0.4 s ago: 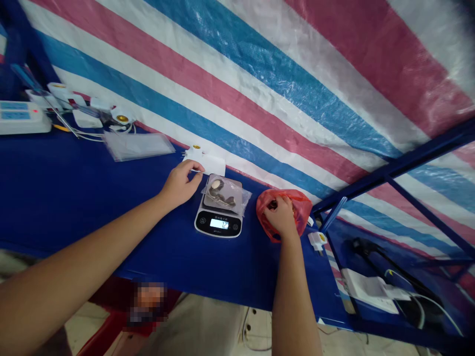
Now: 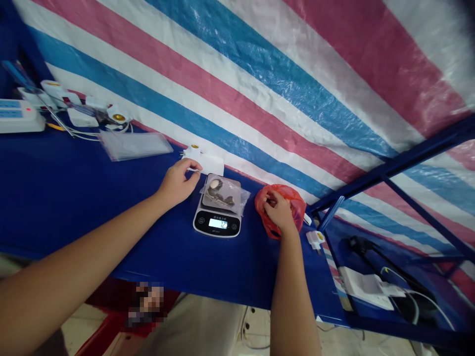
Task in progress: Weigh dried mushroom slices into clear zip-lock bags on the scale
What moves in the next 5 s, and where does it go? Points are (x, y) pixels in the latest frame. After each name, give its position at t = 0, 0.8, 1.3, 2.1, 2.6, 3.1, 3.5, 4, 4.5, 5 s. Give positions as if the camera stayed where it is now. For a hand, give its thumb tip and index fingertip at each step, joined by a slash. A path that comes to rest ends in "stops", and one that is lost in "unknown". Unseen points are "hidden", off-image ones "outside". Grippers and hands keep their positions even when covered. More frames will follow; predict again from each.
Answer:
red plastic bag of mushroom slices: (281, 210) (290, 213) (289, 217) stops
pale dried mushroom slice: hidden hidden hidden hidden hidden hidden (258, 211) (250, 209) (252, 203) (238, 199)
left hand: (197, 172)/(200, 170) (199, 174)/(201, 172) (200, 174)/(202, 174) (199, 174)/(201, 173) (200, 174)/(202, 173) (197, 174)/(200, 174) (197, 174)/(201, 175) (198, 175)/(201, 174) (202, 178)/(203, 177) (206, 181)/(206, 180)
right hand: (266, 202)/(264, 192) (277, 204)/(277, 200) (291, 203)/(288, 212) (263, 195)/(260, 202) (271, 210)/(268, 212) (275, 210)/(276, 214) (263, 211)/(264, 211) (253, 210)/(254, 212) (254, 204)/(256, 207) (240, 201)/(247, 208)

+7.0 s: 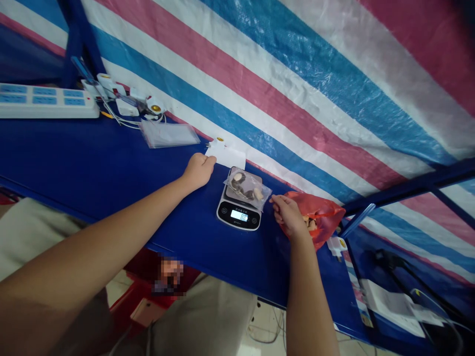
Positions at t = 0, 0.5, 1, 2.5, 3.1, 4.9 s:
pale dried mushroom slice: (258, 193) (258, 193) (258, 193) (258, 193) (258, 193) (268, 208)
slim dried mushroom slice: hidden hidden hidden (277, 201) (266, 199) (257, 193)
left hand: (213, 158)/(210, 173) (241, 182)/(247, 181) (241, 185)/(247, 184) (229, 167)/(231, 168) (235, 174)/(234, 173) (296, 299)/(277, 311)
right hand: (271, 196)/(273, 203) (263, 194)/(263, 195) (262, 195)/(268, 200) (279, 195)/(280, 193) (270, 197)/(273, 196) (267, 207)/(272, 212)

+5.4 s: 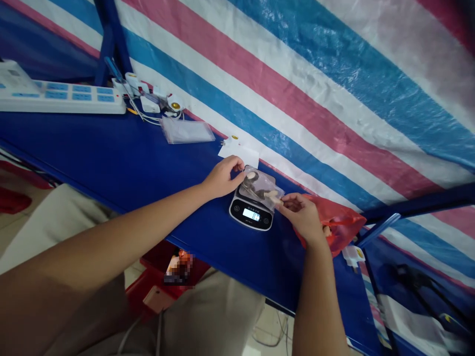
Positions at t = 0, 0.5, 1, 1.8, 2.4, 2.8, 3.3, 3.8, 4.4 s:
red plastic bag of mushroom slices: (328, 222) (328, 222) (328, 222) (328, 222) (328, 222) (328, 222) (328, 222) (319, 222) (312, 219)
pale dried mushroom slice: (277, 202) (271, 202) (271, 202) (271, 202) (272, 201) (320, 214) hidden hidden hidden
left hand: (244, 175)/(243, 173) (237, 161)/(230, 168) (230, 161)/(215, 166) (235, 164)/(217, 169) (235, 164)/(217, 169) (235, 163)/(217, 169) (229, 164)/(225, 176) (232, 163)/(227, 178) (234, 164)/(228, 179)
right hand: (276, 207)/(282, 202) (291, 199)/(298, 203) (312, 193)/(323, 212) (284, 199)/(290, 208) (275, 203)/(277, 206) (327, 219)/(330, 221) (329, 224)/(331, 228) (299, 221)/(299, 222) (295, 211)/(294, 213)

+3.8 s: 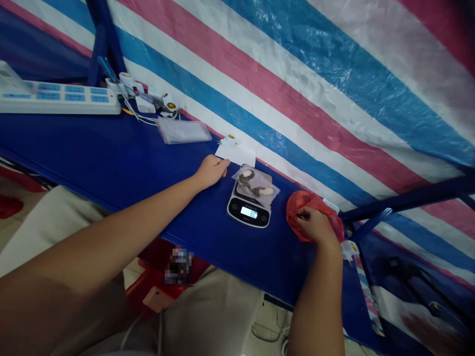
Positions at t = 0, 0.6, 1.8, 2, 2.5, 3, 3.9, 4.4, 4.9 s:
left hand: (229, 162)/(224, 176) (230, 162)/(225, 177) (231, 162)/(226, 177) (231, 161)/(225, 176) (229, 154)/(212, 162) (230, 162)/(215, 168) stops
right hand: (295, 217)/(295, 218) (291, 208)/(290, 210) (277, 198)/(276, 199) (284, 195)/(284, 198) (288, 193)/(291, 202) (287, 194)/(289, 203) (281, 198)/(282, 201) (281, 196)/(279, 200) (271, 188)/(274, 195)

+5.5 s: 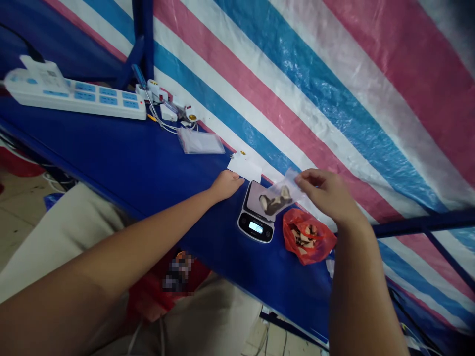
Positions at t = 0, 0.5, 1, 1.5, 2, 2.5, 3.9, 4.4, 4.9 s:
clear zip-lock bag of mushroom slices: (280, 196) (274, 200) (268, 197) (265, 202) stops
left hand: (244, 180)/(231, 184) (245, 180)/(231, 184) (244, 180)/(231, 184) (244, 174)/(235, 177) (244, 171)/(234, 151) (244, 174)/(227, 179) (242, 171)/(237, 179) (243, 172)/(236, 172) (239, 176)/(228, 182)
right hand: (296, 182)/(295, 189) (296, 186)/(297, 193) (296, 201)/(295, 208) unknown

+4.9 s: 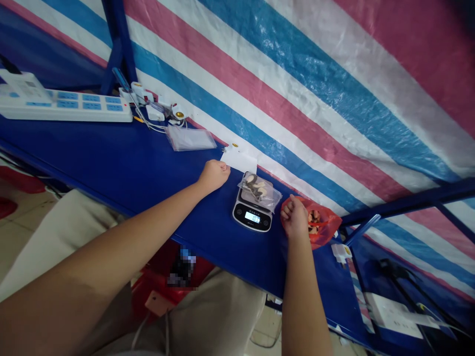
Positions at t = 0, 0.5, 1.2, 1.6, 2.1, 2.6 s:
clear zip-lock bag of mushroom slices: (259, 191) (259, 191) (259, 191) (259, 191) (259, 190) (295, 216)
right hand: (290, 194)/(297, 208) (294, 191)/(296, 208) (293, 191)/(293, 204) (287, 191)/(289, 199) (282, 189)/(284, 188) (316, 202)/(313, 200)

